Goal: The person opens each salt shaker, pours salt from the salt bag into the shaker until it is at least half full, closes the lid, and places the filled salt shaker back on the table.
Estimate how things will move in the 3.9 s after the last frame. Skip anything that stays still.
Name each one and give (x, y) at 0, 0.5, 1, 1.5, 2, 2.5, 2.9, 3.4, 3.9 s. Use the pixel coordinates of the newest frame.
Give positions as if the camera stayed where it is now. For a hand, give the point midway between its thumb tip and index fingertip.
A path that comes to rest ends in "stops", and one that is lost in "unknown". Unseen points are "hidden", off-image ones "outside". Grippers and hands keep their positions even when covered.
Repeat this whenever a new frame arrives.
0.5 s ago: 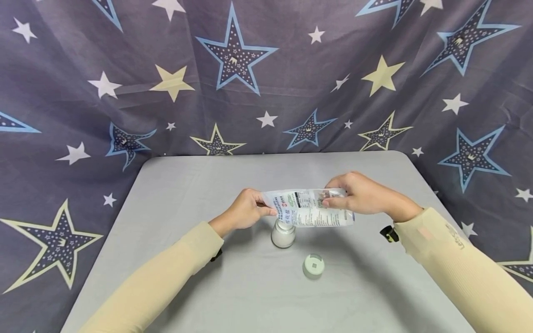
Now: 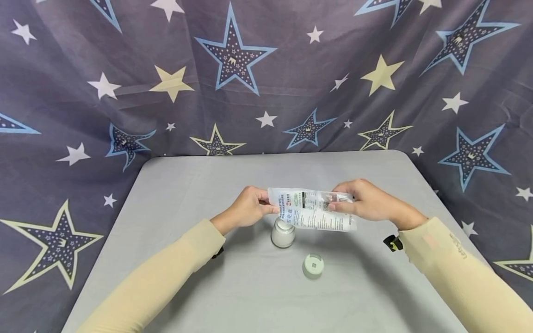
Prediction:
white printed salt bag: (312, 209) (316, 211) (318, 212) (319, 214) (319, 215) (316, 216) (314, 217) (315, 217) (320, 217)
left hand: (272, 209) (274, 209) (274, 208) (277, 206) (280, 205) (283, 203) (288, 202) (297, 198) (308, 197)
right hand: (323, 207) (327, 211) (328, 215) (328, 219) (326, 224) (321, 227) (317, 227) (315, 226) (312, 226)

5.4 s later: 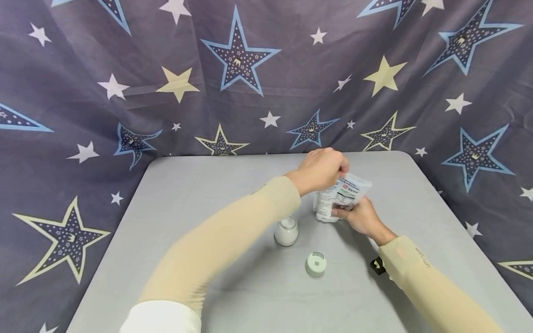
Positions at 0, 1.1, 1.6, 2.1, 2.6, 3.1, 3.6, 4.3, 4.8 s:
left hand: (335, 177) (333, 177) (331, 177) (315, 177) (291, 179) (271, 184) (260, 194) (251, 205) (248, 210)
right hand: (326, 201) (324, 202) (326, 203) (329, 202) (332, 203) (335, 205) (338, 206) (339, 212) (340, 217)

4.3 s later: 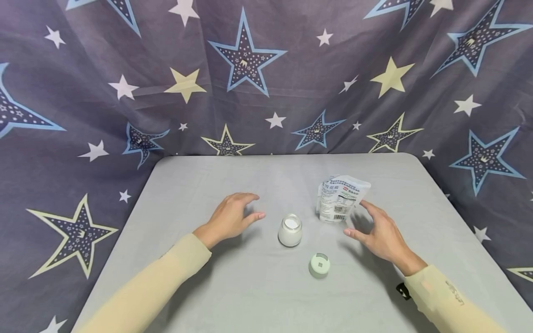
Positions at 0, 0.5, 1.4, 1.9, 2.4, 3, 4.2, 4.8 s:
left hand: (256, 205) (253, 209) (256, 217) (261, 221) (267, 224) (276, 226) (282, 231) (285, 231)
right hand: (344, 213) (345, 219) (345, 221) (338, 228) (332, 232) (326, 239) (312, 257) (310, 258)

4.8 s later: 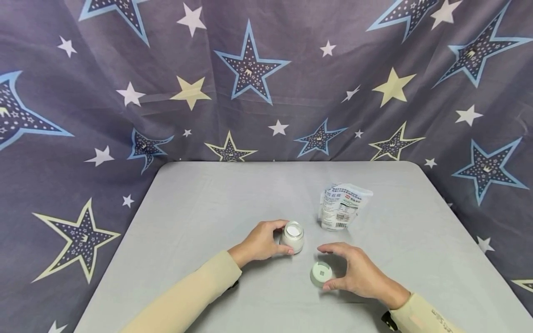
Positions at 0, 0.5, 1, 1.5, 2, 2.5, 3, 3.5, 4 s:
pale green shaker lid: (321, 273) (321, 273) (321, 273) (321, 272) (320, 262) (319, 252) (318, 243) (315, 235) (312, 229)
right hand: (313, 266) (312, 268) (311, 273) (311, 273) (310, 263) (309, 253) (307, 243) (306, 236) (301, 229)

